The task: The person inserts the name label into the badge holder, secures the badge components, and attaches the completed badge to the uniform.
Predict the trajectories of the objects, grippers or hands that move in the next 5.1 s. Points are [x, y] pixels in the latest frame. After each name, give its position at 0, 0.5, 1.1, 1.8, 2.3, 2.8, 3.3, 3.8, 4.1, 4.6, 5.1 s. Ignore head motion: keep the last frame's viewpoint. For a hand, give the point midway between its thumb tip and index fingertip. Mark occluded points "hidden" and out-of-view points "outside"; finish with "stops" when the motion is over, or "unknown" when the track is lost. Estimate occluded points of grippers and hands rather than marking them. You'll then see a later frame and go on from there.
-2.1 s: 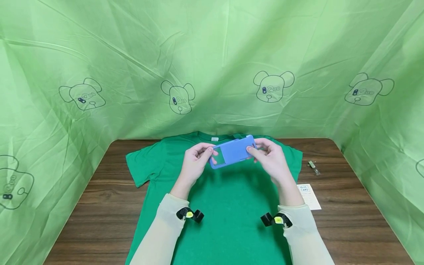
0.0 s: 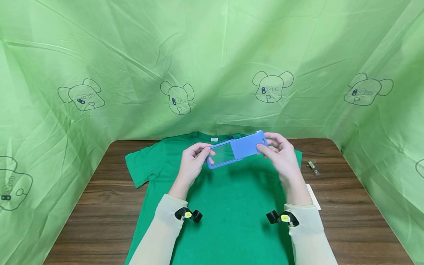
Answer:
solid blue badge holder back plate: [249, 145] [253, 144] [257, 144] [263, 153] [284, 160] [319, 168] [331, 180] [327, 188] [327, 192] stops
right hand: [260, 140] [262, 138] [266, 135] [271, 135] [290, 144] [325, 154] [336, 167] [328, 176] stops

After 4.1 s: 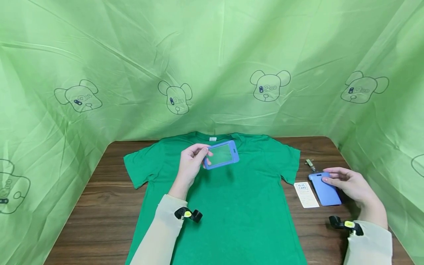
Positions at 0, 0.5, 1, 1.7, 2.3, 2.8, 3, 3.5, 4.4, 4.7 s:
white printed name card: [306, 195] [306, 195] [306, 195] [306, 195] [306, 195] [306, 195] [306, 195] [305, 195] [302, 187] [302, 186]
right hand: [325, 177] [325, 178] [326, 177] [318, 170] [311, 169] [303, 182] [304, 188] [307, 193] [300, 187] [300, 186]

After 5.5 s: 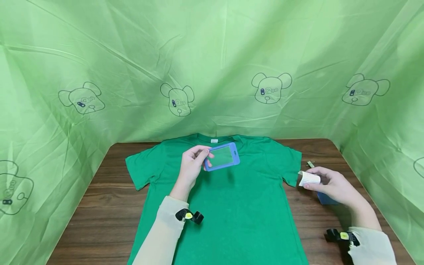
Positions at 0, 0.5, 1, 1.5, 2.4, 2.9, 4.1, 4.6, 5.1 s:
white printed name card: [309, 179] [294, 164] [271, 146] [265, 154] [259, 148] [255, 149] [239, 156] [237, 157] [235, 159]
right hand: [307, 180] [294, 165] [269, 143] [267, 144] [264, 146] [261, 150] [245, 157] [243, 159] [240, 160]

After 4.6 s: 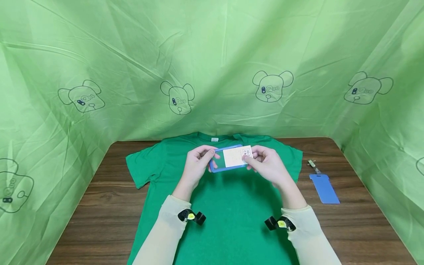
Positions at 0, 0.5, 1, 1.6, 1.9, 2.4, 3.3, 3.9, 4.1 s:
white printed name card: [238, 156] [235, 157] [232, 159] stops
right hand: [244, 158] [241, 159] [240, 161] [239, 161] [240, 161] [241, 162] [242, 163] [249, 159] [254, 157]

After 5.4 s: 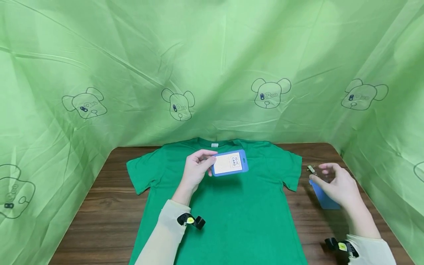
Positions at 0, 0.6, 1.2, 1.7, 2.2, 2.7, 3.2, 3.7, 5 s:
solid blue badge holder back plate: [324, 195] [325, 194] [325, 195] [325, 196] [325, 195] [327, 195] [324, 193] [323, 193] [301, 155]
right hand: [316, 172] [325, 182] [326, 187] [325, 187] [323, 188] [323, 183] [318, 180] [316, 180] [307, 146]

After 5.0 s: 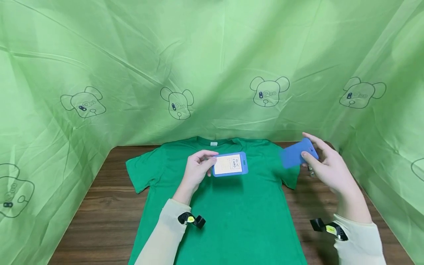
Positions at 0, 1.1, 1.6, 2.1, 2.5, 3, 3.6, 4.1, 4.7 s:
solid blue badge holder back plate: [299, 153] [275, 149] [267, 154] [261, 155] [257, 157] [255, 159] [254, 159] [253, 160] [249, 161]
right hand: [305, 144] [288, 144] [278, 147] [272, 148] [267, 150] [264, 151] [263, 151] [262, 152] [258, 153]

